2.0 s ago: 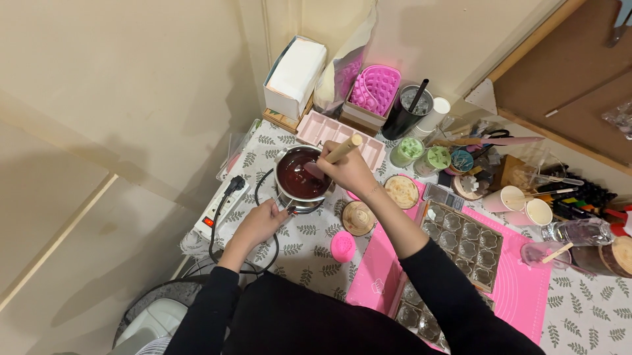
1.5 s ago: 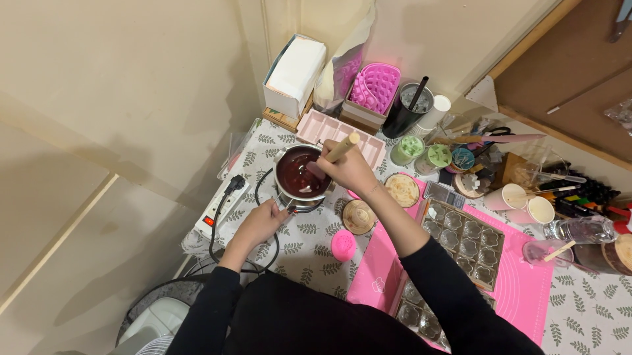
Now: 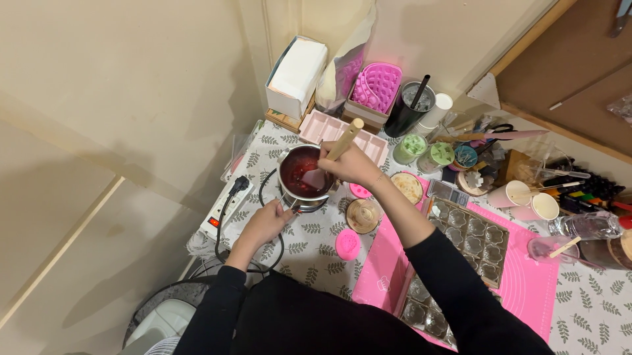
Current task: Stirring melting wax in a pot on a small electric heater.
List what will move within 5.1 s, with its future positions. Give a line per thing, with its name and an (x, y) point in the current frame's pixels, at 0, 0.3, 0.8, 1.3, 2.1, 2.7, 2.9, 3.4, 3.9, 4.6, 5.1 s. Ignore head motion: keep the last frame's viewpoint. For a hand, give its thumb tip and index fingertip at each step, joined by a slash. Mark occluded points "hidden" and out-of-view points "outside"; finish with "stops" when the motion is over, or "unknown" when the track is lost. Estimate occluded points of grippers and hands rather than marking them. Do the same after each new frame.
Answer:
pink silicone spatula with wooden handle: (333, 156) (331, 156) (328, 156) (330, 156) (328, 155) (325, 158) (321, 162) (321, 162) (322, 165) stops

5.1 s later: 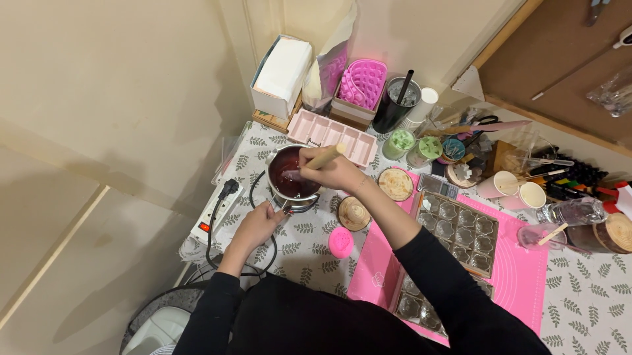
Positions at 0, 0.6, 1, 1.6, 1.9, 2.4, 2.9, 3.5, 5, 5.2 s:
pink silicone spatula with wooden handle: (313, 165) (315, 163) (312, 162) (313, 162) (320, 158) (326, 156) (327, 155) (328, 155) (325, 158) (320, 162)
right hand: (302, 171)/(307, 169) (304, 172)/(310, 172) (305, 169)/(309, 165) (303, 169)/(307, 166) (306, 166)/(316, 166) (316, 165)/(320, 165) (316, 164)/(321, 166) (318, 162)/(323, 163) (315, 165)/(320, 164) (310, 168)/(313, 168)

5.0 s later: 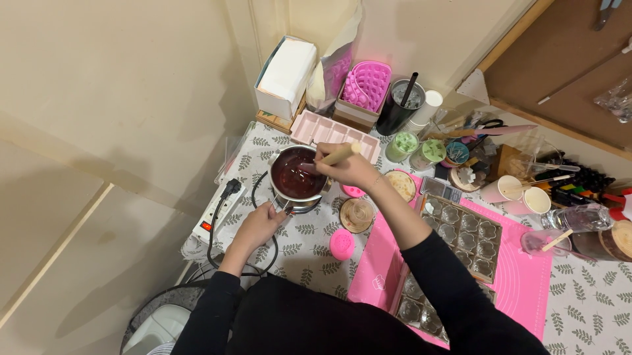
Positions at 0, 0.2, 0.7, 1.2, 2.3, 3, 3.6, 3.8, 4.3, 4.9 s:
pink silicone spatula with wooden handle: (328, 160) (323, 163) (320, 163) (318, 164) (320, 163) (320, 164) (316, 166) (309, 170) (314, 167) (321, 164)
right hand: (318, 167)/(323, 166) (313, 170)/(315, 169) (311, 170)/(313, 168) (309, 169)/(312, 168) (309, 171)/(313, 172) (307, 175)/(316, 173) (305, 175)/(314, 170) (302, 176)/(307, 172) (305, 173)/(308, 169) (309, 172)/(313, 171)

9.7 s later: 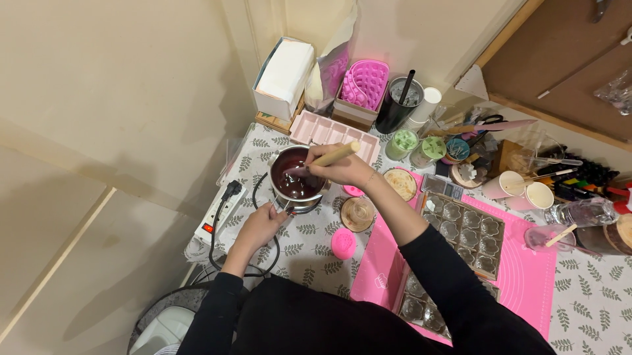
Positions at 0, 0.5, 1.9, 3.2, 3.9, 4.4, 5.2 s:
pink silicone spatula with wooden handle: (321, 161) (356, 165) (334, 142) (339, 162) (344, 149) (339, 167) (328, 164)
left hand: (287, 213)/(272, 222) (289, 213)/(277, 223) (289, 216)/(279, 227) (291, 218)/(281, 228) stops
right hand: (311, 168)/(312, 167) (342, 167)/(339, 169) (323, 150)/(326, 148) (329, 160)/(326, 163) (331, 154)/(334, 157) (325, 166)/(324, 171) (316, 172)/(318, 169)

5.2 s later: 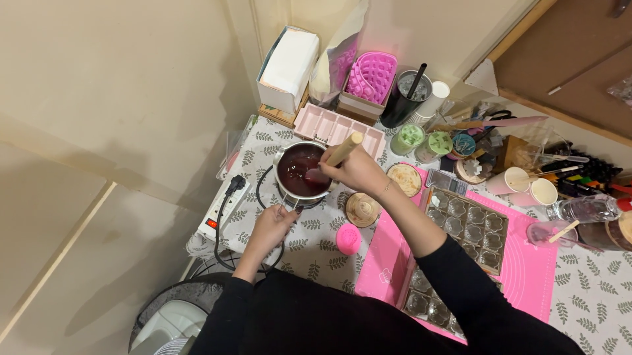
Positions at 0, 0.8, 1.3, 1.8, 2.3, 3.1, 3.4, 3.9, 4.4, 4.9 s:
pink silicone spatula with wooden handle: (334, 159) (326, 160) (327, 157) (325, 164) (325, 162) (330, 153) (325, 160) (320, 157) (329, 157) (328, 155)
right hand: (321, 167)/(323, 164) (316, 167)/(316, 164) (316, 162)/(317, 159) (313, 168)/(314, 165) (315, 169)/(315, 164) (319, 160)/(321, 159) (315, 168)/(314, 165) (311, 164)/(310, 160) (321, 166)/(319, 162) (320, 165)/(320, 162)

